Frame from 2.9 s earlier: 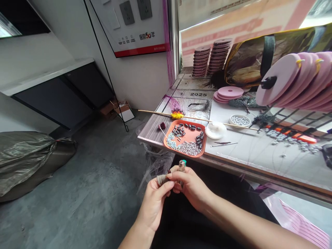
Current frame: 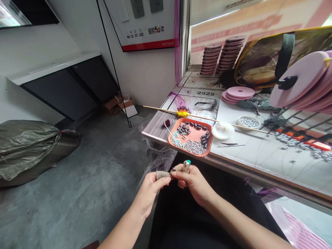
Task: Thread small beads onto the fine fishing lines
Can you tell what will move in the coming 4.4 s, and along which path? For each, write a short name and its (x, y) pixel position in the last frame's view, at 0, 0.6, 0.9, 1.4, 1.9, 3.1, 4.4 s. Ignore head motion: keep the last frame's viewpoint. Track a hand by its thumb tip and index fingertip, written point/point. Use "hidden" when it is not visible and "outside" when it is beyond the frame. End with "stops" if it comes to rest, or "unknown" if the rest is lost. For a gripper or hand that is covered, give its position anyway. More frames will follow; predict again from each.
lighter with green button: (186, 168) (186, 168) (186, 169) (185, 169) (186, 171) (198, 178) (183, 171)
bunch of fine fishing lines with small dark beads: (171, 174) (170, 174) (171, 174) (171, 175) (169, 174) (155, 173) (163, 174)
left hand: (173, 178)/(172, 182) (174, 178)/(172, 182) (175, 181)/(178, 185) (176, 182)/(175, 186) (173, 177)/(175, 178) (160, 175)/(158, 177) (166, 177)/(165, 178)
right hand: (171, 172)/(174, 177) (171, 174)/(174, 178) (170, 173)/(173, 176) (171, 175)/(174, 179) (169, 173)/(170, 178) (184, 181)/(185, 185) (170, 181)/(176, 185)

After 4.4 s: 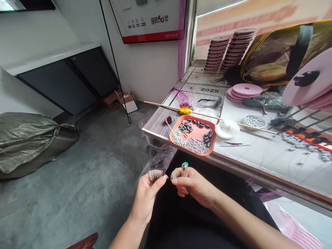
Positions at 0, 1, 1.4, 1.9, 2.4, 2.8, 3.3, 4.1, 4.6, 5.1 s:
lighter with green button: (184, 170) (182, 178) (190, 179) (190, 174) (189, 171) stops
bunch of fine fishing lines with small dark beads: (164, 173) (170, 179) (168, 173) (170, 174) stops
left hand: (167, 176)/(165, 176) (172, 181)/(171, 184) (170, 176)/(171, 177) (173, 179)/(171, 181) (174, 178)/(174, 183) (175, 179)/(176, 180) (174, 179)/(174, 182) (174, 180)/(175, 181) (177, 181)/(180, 184) (177, 177)/(179, 180)
right hand: (171, 181)/(177, 185) (174, 184)/(177, 191) (171, 183)/(173, 180) (173, 174)/(174, 181) (173, 175)/(176, 181) (173, 174)/(175, 180) (174, 172)/(178, 180) (173, 176)/(172, 177) (171, 175)/(173, 180) (173, 175)/(174, 180)

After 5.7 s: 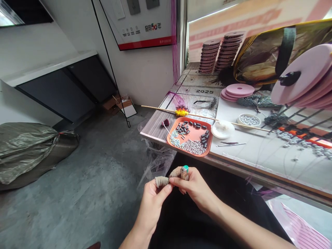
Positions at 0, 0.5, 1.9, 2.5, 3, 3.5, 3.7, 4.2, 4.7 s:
lighter with green button: (185, 173) (186, 172) (169, 182) (170, 182) (170, 182) (170, 181) (170, 183) stops
bunch of fine fishing lines with small dark beads: (169, 180) (169, 178) (159, 183) (160, 182) (162, 184) (164, 185) (164, 186) (164, 186) (165, 189)
left hand: (175, 182)/(176, 185) (174, 182)/(177, 183) (160, 185)/(159, 188) (162, 185)/(160, 188) (163, 188)/(160, 191) (164, 190)/(160, 194) (164, 191)/(161, 194) (164, 191)/(161, 194) (166, 196)/(162, 198)
right hand: (168, 179)/(172, 184) (169, 178)/(170, 181) (165, 170)/(175, 190) (167, 171)/(176, 191) (166, 170)/(174, 191) (166, 170)/(174, 190) (166, 171)/(175, 191) stops

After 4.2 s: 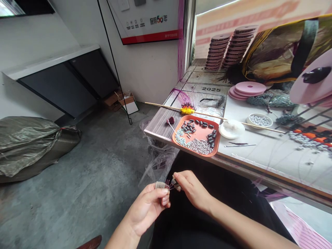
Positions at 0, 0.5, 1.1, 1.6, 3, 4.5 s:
lighter with green button: (175, 183) (175, 183) (177, 186) (179, 184) stops
bunch of fine fishing lines with small dark beads: (170, 185) (171, 188) (173, 191) (176, 193) (181, 197) (179, 194)
left hand: (169, 191)/(166, 193) (171, 195)/(167, 198) (172, 197)/(167, 199) (174, 200)/(172, 199) (179, 203)/(175, 201) (176, 198)/(172, 197)
right hand: (171, 171)/(180, 191) (171, 172)/(182, 190) (173, 175)/(187, 187) (176, 173)/(188, 187) (179, 175)/(189, 194) (176, 175)/(188, 194)

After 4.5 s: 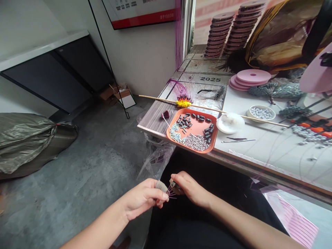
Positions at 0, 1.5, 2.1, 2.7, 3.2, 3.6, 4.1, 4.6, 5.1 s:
lighter with green button: (174, 185) (174, 186) (172, 185) (171, 185) (172, 184) (175, 180) (173, 181) (172, 181) (180, 176)
bunch of fine fishing lines with small dark beads: (171, 194) (162, 183) (163, 185) (164, 185) (163, 185) (164, 185) (165, 184) (166, 183) (163, 180)
left hand: (168, 199)/(164, 197) (154, 185)/(160, 185) (156, 186)/(160, 186) (156, 186)/(161, 187) (156, 185)/(161, 186) (166, 190)/(163, 192) (167, 191)/(166, 192) (167, 190)/(163, 194) (166, 185)/(165, 186)
right hand: (169, 173)/(181, 192) (171, 172)/(179, 200) (169, 172)/(179, 195) (168, 173)/(178, 194) (169, 172)/(180, 193) (171, 167)/(181, 187) (169, 169)/(180, 188) (170, 169)/(179, 189) (162, 185)/(166, 185)

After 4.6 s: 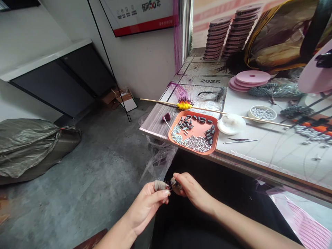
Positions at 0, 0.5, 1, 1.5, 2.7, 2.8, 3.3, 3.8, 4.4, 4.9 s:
lighter with green button: (175, 183) (183, 178) (183, 180) (176, 181) (179, 178) (179, 179) (187, 179) (188, 181) (190, 174) (219, 175)
bunch of fine fishing lines with small dark beads: (169, 185) (166, 182) (165, 181) (168, 185) (165, 182) (165, 182) (167, 180) (167, 181) (173, 150) (242, 131)
left hand: (170, 192)/(167, 196) (169, 187)/(168, 188) (168, 184)/(166, 186) (170, 189)/(167, 191) (168, 186)/(166, 186) (167, 186)/(166, 187) (170, 184)/(170, 182) (170, 183)/(170, 183) (171, 153)/(172, 153) (229, 132)/(228, 138)
right hand: (173, 171)/(182, 191) (165, 187)/(169, 186) (166, 184)/(170, 191) (172, 169)/(182, 190) (179, 163)/(180, 188) (179, 165)/(178, 190) (168, 188)/(168, 183) (170, 185)/(169, 185) (178, 177)/(176, 173) (207, 184)/(207, 183)

